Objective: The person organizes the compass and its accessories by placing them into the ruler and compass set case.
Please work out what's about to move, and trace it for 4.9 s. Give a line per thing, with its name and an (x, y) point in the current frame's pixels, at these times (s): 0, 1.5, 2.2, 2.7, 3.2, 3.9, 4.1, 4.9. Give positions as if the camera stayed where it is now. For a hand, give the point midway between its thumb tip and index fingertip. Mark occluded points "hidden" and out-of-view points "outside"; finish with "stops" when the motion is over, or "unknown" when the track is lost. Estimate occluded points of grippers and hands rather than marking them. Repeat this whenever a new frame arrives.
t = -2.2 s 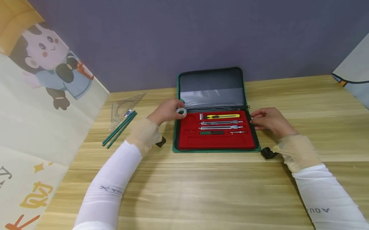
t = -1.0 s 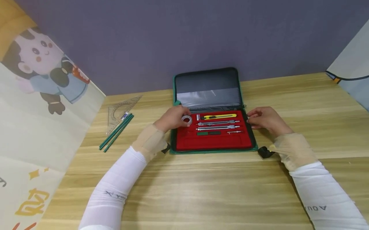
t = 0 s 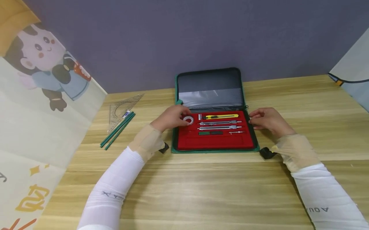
green pencil: (120, 132) (120, 132) (126, 127) (130, 126) (144, 121) (187, 126) (199, 131) (218, 143)
left hand: (191, 119) (122, 129) (122, 132) (125, 131) (143, 124) (182, 129) (193, 133) (215, 146)

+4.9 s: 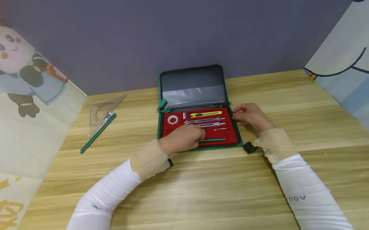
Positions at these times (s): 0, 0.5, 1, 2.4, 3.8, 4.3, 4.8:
green pencil: (99, 134) (99, 134) (99, 134) hidden (104, 129) stops
left hand: (200, 143) (204, 143) (204, 143) (131, 126) (100, 134) (104, 132) (105, 130)

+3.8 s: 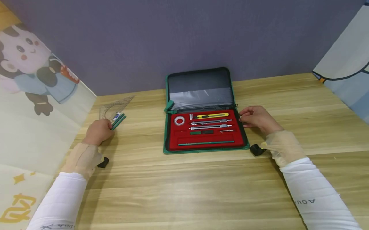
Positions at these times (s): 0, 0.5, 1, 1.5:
green pencil: (114, 128) (115, 129) (116, 128) (133, 122)
left hand: (109, 133) (113, 131) (115, 130) (130, 125)

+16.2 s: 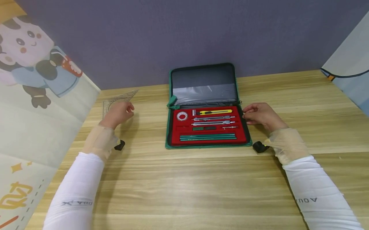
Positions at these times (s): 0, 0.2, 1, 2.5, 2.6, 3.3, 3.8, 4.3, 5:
white eraser with blue sleeve: hidden hidden (120, 109) (139, 109) (144, 109) (170, 118) (177, 123) (183, 127) (185, 128)
left hand: (132, 112) (127, 110) (120, 110) (141, 110) (145, 110) (170, 119) (178, 124) (184, 127) (187, 130)

